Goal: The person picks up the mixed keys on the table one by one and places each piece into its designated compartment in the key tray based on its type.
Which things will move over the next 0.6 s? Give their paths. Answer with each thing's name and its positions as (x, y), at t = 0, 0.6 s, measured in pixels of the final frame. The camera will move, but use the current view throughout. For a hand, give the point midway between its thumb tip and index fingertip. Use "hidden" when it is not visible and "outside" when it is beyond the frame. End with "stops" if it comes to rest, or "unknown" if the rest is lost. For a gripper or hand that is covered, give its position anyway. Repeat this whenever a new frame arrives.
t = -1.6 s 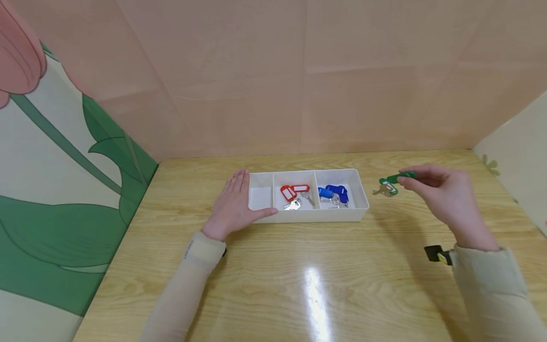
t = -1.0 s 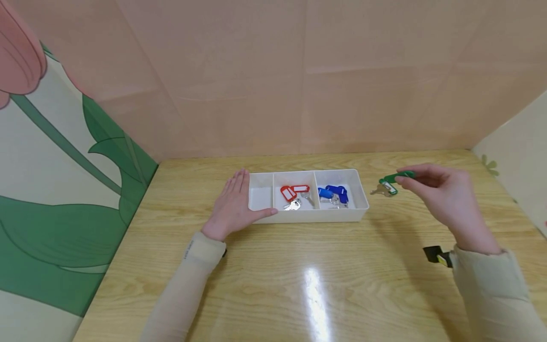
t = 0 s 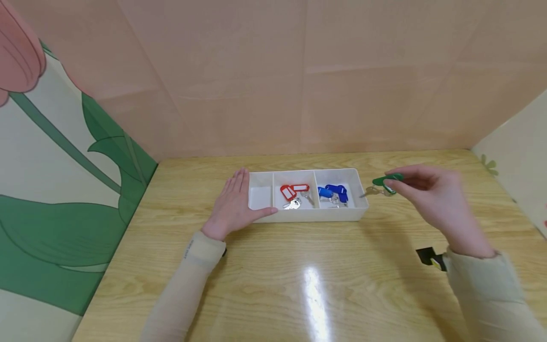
key with green tag: (379, 182) (365, 186)
right hand: (397, 180) (383, 184)

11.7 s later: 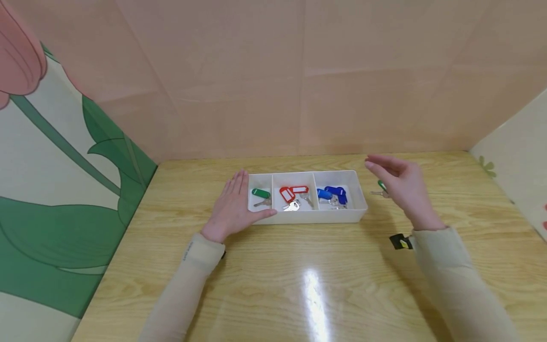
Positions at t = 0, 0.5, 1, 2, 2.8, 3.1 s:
right hand: (378, 161) (387, 161) (395, 163) (407, 160) (401, 159) unknown

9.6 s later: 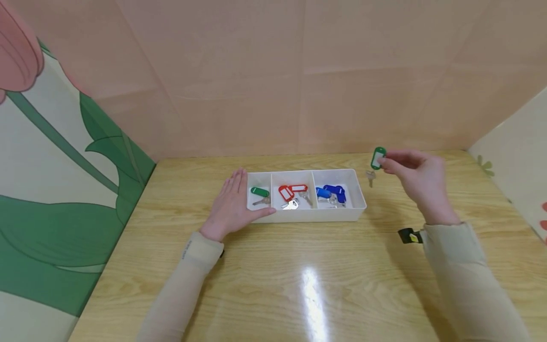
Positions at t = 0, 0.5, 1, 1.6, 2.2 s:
key with green tag: (377, 162) (368, 163) (353, 165) (337, 167) hidden
right hand: (393, 157) (383, 158) (368, 159) (352, 163) unknown

